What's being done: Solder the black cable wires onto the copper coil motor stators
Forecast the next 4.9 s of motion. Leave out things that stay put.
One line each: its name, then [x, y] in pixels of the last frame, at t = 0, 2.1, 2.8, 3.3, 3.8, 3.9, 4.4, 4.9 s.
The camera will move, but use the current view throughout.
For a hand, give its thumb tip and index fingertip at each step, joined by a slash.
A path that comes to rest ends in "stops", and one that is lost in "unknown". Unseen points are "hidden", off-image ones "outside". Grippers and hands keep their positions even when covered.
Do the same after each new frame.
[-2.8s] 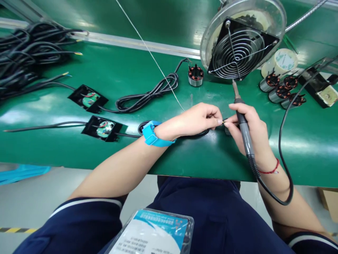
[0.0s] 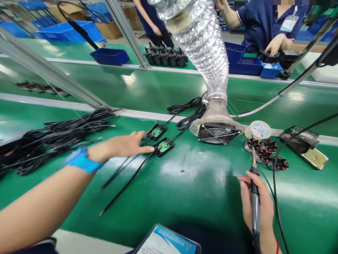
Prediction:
soldering iron: [255, 198] [242, 181] [248, 193] [246, 195] [249, 198] [259, 202] [259, 207] [264, 212]
black cable with circuit box: hidden [72, 134] [101, 135] [115, 147] [142, 169] [150, 176] [185, 196] [188, 181]
black cable with circuit box: hidden [73, 142] [99, 143] [116, 155] [145, 177] [154, 183] [186, 207] [182, 202]
left hand: [157, 146]/[148, 133] [68, 145]/[76, 139] [100, 143]/[93, 132] unknown
right hand: [243, 185]/[245, 174] [228, 183]/[234, 169] [233, 181]/[239, 168] [232, 186]/[237, 171] [236, 187]/[240, 175] [244, 187]/[248, 176] [246, 190]/[249, 182] [251, 194]/[255, 189]

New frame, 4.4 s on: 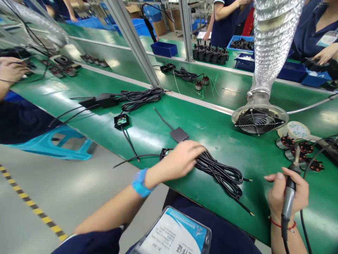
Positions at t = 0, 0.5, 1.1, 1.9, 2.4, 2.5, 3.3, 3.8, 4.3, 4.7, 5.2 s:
soldering iron: [290, 189] [294, 194] [295, 192] [234, 190] [234, 186] [234, 186] [252, 182] [244, 183] [288, 197] [291, 160] [311, 177]
black cable with circuit box: [219, 167] [212, 162] [213, 157] [202, 162] [202, 162] [202, 161] [207, 163] [218, 168] stops
black cable with circuit box: [217, 176] [213, 173] [213, 173] [206, 169] [205, 168] [204, 168] [209, 172] [222, 180] [227, 182] stops
black cable with circuit box: [138, 103] [138, 103] [138, 103] [138, 103] [134, 103] [135, 104] [143, 106] [149, 108] stops
solder wire: hidden hidden hidden hidden hidden hidden hidden [186, 101] [204, 90] [196, 97] [195, 95]
left hand: [190, 161]/[203, 151] [175, 143]/[180, 138] [171, 142]/[171, 141] [135, 167]/[138, 155] [108, 135]/[110, 133] [107, 132]/[106, 127] unknown
right hand: [278, 174]/[281, 169] [283, 177]/[287, 175] [281, 177]/[284, 173] [221, 186]/[223, 170] [222, 186]/[223, 170] [222, 185]/[223, 170] [242, 174]/[244, 163] [231, 177]/[232, 165] [270, 183]/[283, 180] [292, 168]/[287, 156] [291, 172]/[295, 165]

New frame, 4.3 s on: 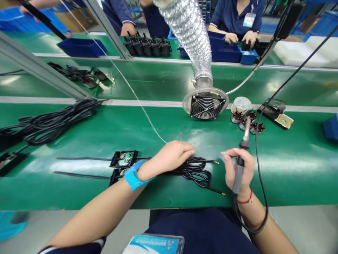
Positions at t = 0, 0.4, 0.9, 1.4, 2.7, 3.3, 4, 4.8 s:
soldering iron: [240, 162] [247, 129] [258, 137] [286, 146] [215, 150] [216, 150] [219, 147] [238, 146]
copper coil stator: [258, 128] [258, 128] [258, 128] [258, 128] [207, 145] [210, 145] [213, 144] [219, 142]
black cable with circuit box: [191, 162] [192, 162] [192, 162] [194, 163] [182, 164] [182, 164] [185, 163] [157, 125]
solder wire: [129, 86] [129, 98] [127, 95] [128, 98] [122, 87] [136, 97] [142, 100] [143, 107]
left hand: [194, 151]/[190, 158] [193, 154]/[191, 162] [193, 155]/[191, 163] [191, 153]/[193, 159] [202, 139]/[200, 141] [207, 142]/[202, 145] [208, 149]/[207, 154] [177, 117]/[171, 118]
right hand: [228, 157]/[233, 150] [248, 135]/[243, 127] [246, 140]/[247, 132] [274, 146]/[276, 139] [207, 152]/[208, 141] [208, 151]/[209, 140] [212, 149]/[212, 138] [225, 144]/[231, 133]

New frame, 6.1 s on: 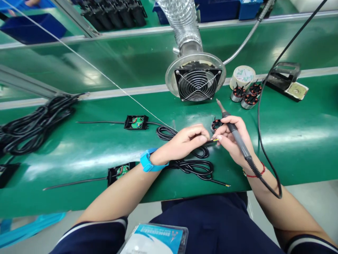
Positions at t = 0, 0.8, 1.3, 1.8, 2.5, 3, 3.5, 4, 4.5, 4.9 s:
soldering iron: [237, 135] [233, 140] [232, 132] [244, 140] [240, 142] [240, 143] [230, 141] [221, 131] [222, 128] [221, 127]
copper coil stator: [217, 126] [217, 126] [216, 127] [211, 130] [211, 130] [211, 130] [209, 131] [210, 131] [212, 130] [210, 131]
black cable with circuit box: [170, 134] [168, 134] [159, 133] stops
left hand: [210, 138]/[207, 145] [213, 140]/[210, 147] [203, 127]/[201, 132] [201, 124]/[201, 127] [200, 124]/[201, 127] [201, 123]/[201, 127] [201, 122]/[201, 127] [202, 123]/[202, 127] [196, 125]/[196, 124] [198, 125]/[199, 125]
right hand: [215, 137]/[222, 123] [213, 140]/[220, 129] [221, 130]/[223, 116] [225, 133]/[225, 124] [223, 137]/[224, 131] [224, 137]/[224, 131] [217, 131]/[217, 112] [211, 126]/[208, 112] [210, 127]/[212, 111] [208, 127]/[211, 112]

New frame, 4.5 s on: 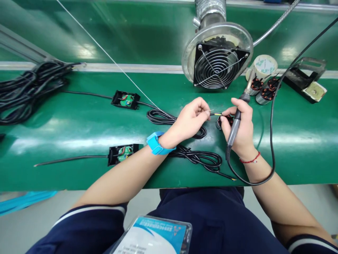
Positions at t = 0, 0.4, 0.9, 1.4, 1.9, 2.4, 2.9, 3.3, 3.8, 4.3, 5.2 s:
soldering iron: [237, 120] [237, 119] [239, 120] [240, 121] [234, 118] [259, 154] [254, 154] [254, 154] [247, 145] [237, 121] [233, 123]
solder wire: [119, 68] [119, 68] [144, 65] [142, 66] [139, 72] [141, 76] [147, 82] [147, 82] [146, 80] [143, 75] [129, 71]
left hand: [208, 114]/[208, 114] [211, 114]/[212, 115] [214, 115]/[219, 120] [211, 116]/[214, 120] [209, 116]/[212, 118] [209, 116]/[212, 119] [209, 116]/[213, 119] [209, 116]/[213, 119] [210, 116]/[213, 119] [211, 116]/[214, 119] [222, 121]/[213, 120]
right hand: [223, 118]/[230, 100] [222, 118]/[229, 101] [222, 118]/[231, 101] [223, 119]/[231, 100] [220, 117]/[223, 98] [236, 142]/[243, 133] [234, 143]/[236, 135] [234, 143]/[237, 136] [230, 136]/[237, 121] [222, 121]/[227, 102] [220, 123]/[224, 106]

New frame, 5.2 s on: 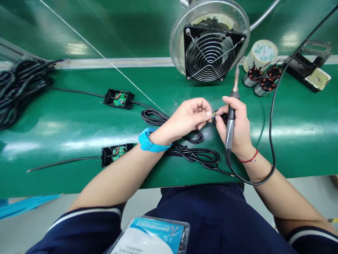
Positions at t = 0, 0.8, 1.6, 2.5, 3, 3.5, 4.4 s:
soldering iron: [231, 118] [234, 123] [230, 126] [258, 153] [256, 154] [255, 154] [231, 124]
left hand: [219, 116]/[210, 115] [215, 117]/[213, 121] [210, 115]/[208, 120] stops
right hand: [217, 118]/[221, 100] [219, 120]/[222, 106] [217, 125]/[215, 110] [238, 141]/[240, 133] [234, 142]/[235, 133] [235, 141]/[237, 132] [222, 122]/[217, 109]

